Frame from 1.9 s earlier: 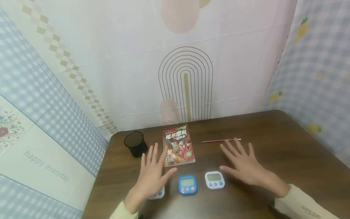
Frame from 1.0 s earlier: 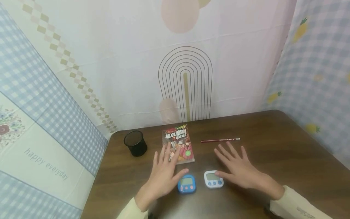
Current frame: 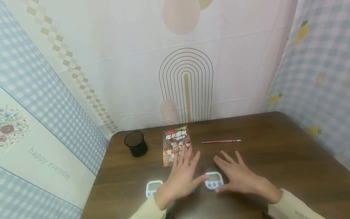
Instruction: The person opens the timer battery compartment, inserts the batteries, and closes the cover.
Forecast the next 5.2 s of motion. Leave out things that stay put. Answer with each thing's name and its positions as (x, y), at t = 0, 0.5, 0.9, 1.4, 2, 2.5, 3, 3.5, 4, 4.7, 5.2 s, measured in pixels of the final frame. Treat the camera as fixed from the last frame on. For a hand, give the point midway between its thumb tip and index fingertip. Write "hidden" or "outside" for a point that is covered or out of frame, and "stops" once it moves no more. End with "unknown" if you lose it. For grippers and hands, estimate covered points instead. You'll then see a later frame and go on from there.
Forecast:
white digital timer with blue buttons: (214, 181) (214, 181) (215, 180) (215, 180) (214, 171) (217, 167) (215, 167) (214, 166) (212, 162) stops
left hand: (205, 163) (212, 177) (214, 183) (211, 182) (213, 172) (215, 170) (214, 164) (212, 163) (208, 159) stops
right hand: (215, 174) (217, 180) (217, 181) (218, 181) (215, 173) (216, 170) (214, 170) (212, 167) (211, 160) (209, 163) (209, 162)

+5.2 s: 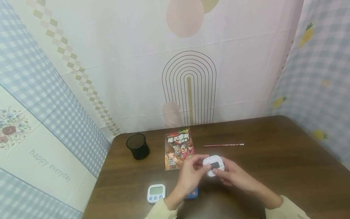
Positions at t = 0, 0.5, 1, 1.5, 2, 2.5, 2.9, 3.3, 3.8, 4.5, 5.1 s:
white battery cover: (216, 172) (216, 173) (216, 173) (216, 173) (217, 173) (222, 169) (222, 176) (221, 182) (221, 185) (220, 188) (220, 189)
right hand: (212, 166) (212, 167) (213, 167) (213, 168) (217, 167) (221, 166) (222, 176) (222, 181) (221, 185) (222, 186) (222, 188)

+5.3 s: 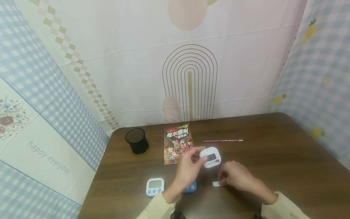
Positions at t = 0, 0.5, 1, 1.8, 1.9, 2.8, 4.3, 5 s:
black AAA battery: (248, 181) (248, 181) (248, 181) (248, 181) (248, 181) (244, 178) (226, 161) (221, 157)
right hand: (220, 181) (226, 174) (239, 178) (245, 184) (245, 184) (240, 180) (224, 162) (223, 157)

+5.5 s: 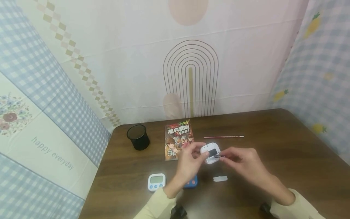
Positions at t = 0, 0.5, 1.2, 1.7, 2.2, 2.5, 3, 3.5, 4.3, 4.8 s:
right hand: (220, 158) (217, 165) (213, 167) (214, 167) (215, 157) stops

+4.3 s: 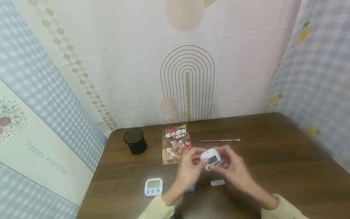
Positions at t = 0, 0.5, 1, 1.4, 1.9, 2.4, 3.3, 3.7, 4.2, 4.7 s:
white battery cover: (218, 182) (218, 182) (218, 182) (218, 182) (216, 183) (217, 184) (215, 179) (214, 176) (213, 169) (214, 164)
left hand: (209, 156) (208, 155) (205, 152) (204, 152) (205, 152) (205, 152) (205, 152) (205, 152) (203, 151) (206, 153)
right hand: (213, 159) (212, 159) (212, 166) (217, 180) (219, 184) (220, 183) (217, 181) (215, 176) (216, 169) (217, 165)

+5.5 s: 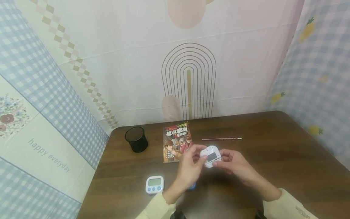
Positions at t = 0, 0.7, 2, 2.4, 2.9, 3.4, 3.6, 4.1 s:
left hand: (208, 152) (208, 152) (208, 153) (209, 154) (210, 155) (215, 158) (215, 160) (213, 162)

